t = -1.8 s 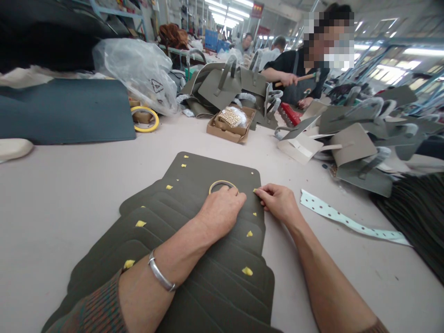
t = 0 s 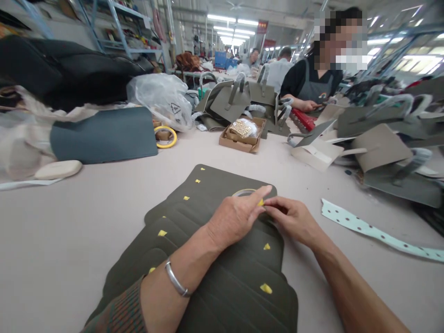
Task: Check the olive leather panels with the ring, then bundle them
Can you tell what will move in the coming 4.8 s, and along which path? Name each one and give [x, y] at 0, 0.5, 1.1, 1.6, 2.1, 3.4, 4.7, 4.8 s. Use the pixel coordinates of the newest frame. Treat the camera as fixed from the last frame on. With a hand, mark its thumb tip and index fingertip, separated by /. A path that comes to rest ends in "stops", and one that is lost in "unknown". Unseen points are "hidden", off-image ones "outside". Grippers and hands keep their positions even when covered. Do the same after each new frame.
thin yellow tape ring: [247, 197] [247, 199] [247, 198] [236, 198] [235, 198] [254, 201] [238, 195] [243, 191]
left hand: [262, 208]/[270, 192] [263, 214]/[270, 194] [262, 209]/[261, 212] [248, 210]/[251, 215] [249, 211]/[251, 216] [263, 209]/[274, 193] [257, 204]/[258, 212] [258, 204]/[258, 213]
right hand: [267, 210]/[261, 211] [269, 210]/[264, 211] [268, 203]/[268, 208] [270, 210]/[271, 213] [272, 209]/[272, 208] [273, 204]/[266, 205] stops

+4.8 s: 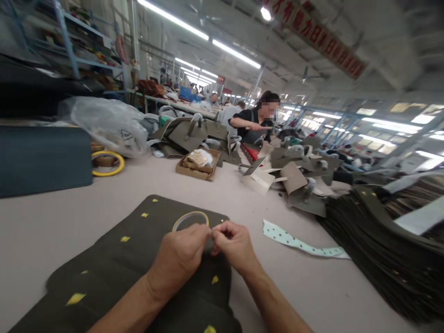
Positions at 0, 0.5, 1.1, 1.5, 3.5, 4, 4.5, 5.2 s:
thin yellow tape ring: [191, 226] [188, 233] [188, 233] [188, 233] [27, 235] stops
stack of olive leather panels: [142, 273] [142, 273] [142, 273] [142, 273] outside outside outside hidden
left hand: [202, 239]/[204, 248] [198, 246]/[201, 251] stops
right hand: [210, 236]/[209, 240] [222, 222]/[225, 228] [219, 223]/[220, 227] [222, 221]/[222, 225] [192, 223]/[198, 216] [162, 249]/[174, 235] [139, 326]/[168, 275] unknown

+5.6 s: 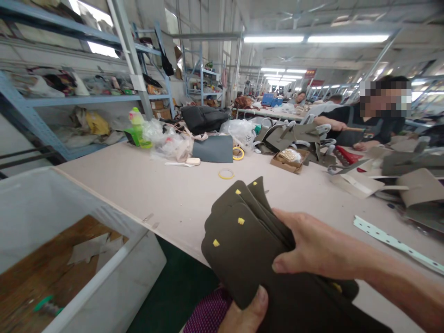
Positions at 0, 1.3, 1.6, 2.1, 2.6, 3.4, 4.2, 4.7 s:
stack of olive leather panels: [267, 264] [276, 214] [271, 213] [271, 217] [268, 215] [262, 213] stops
left hand: [262, 273]/[270, 265] [261, 215]/[273, 197] [261, 216]/[273, 197] [261, 217]/[268, 199] [261, 218]/[269, 198] [230, 178]/[228, 168] [225, 200]/[220, 185] [232, 202]/[228, 197]
right hand: [279, 262]/[259, 226] [312, 237]/[331, 224] [329, 227]/[338, 216] [332, 229]/[329, 214] [322, 217]/[312, 204] [276, 218]/[277, 194] stops

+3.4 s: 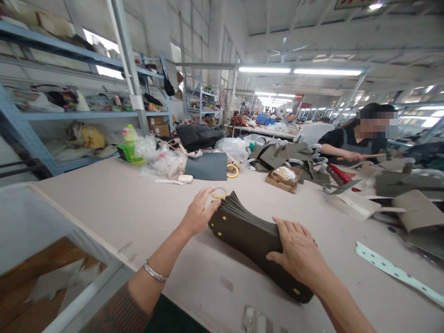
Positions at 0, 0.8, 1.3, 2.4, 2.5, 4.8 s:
left hand: [220, 203]/[220, 190] [216, 227]/[211, 209] [223, 229]/[219, 222] [252, 244]/[262, 213] [259, 245]/[267, 218] unknown
right hand: [273, 250]/[273, 220] [273, 251]/[273, 224] [273, 251]/[272, 224] [271, 252]/[272, 223] [284, 249]/[286, 223] unknown

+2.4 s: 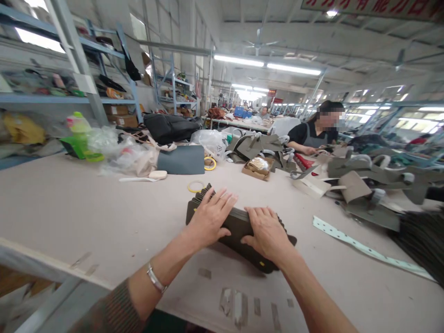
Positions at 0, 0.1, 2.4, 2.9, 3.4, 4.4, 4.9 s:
stack of olive leather panels: [237, 231] [238, 233] hidden hidden outside outside outside
right hand: [244, 237]/[245, 211] [254, 232]/[256, 209] unknown

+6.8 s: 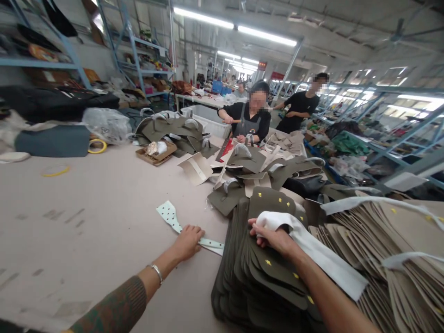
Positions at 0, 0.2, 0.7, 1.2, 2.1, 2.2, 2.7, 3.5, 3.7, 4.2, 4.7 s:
pale polka-dot fabric strip: [191, 235] [188, 235] [189, 222] [220, 220] [222, 212] [238, 215] [250, 218] [248, 228] [250, 230] [247, 231] [246, 231]
left hand: [198, 246]/[205, 237] [196, 239]/[198, 240] [191, 222]/[189, 225] [233, 221]/[231, 228] unknown
right hand: [254, 223]/[249, 222] [252, 226]/[249, 223] [257, 238]/[254, 233] [257, 229]/[255, 233] [228, 204]/[225, 200] [250, 203]/[248, 202] [272, 231]/[268, 234] [266, 232]/[264, 224] [270, 233]/[267, 218] [273, 221]/[268, 213] [268, 216]/[270, 207]

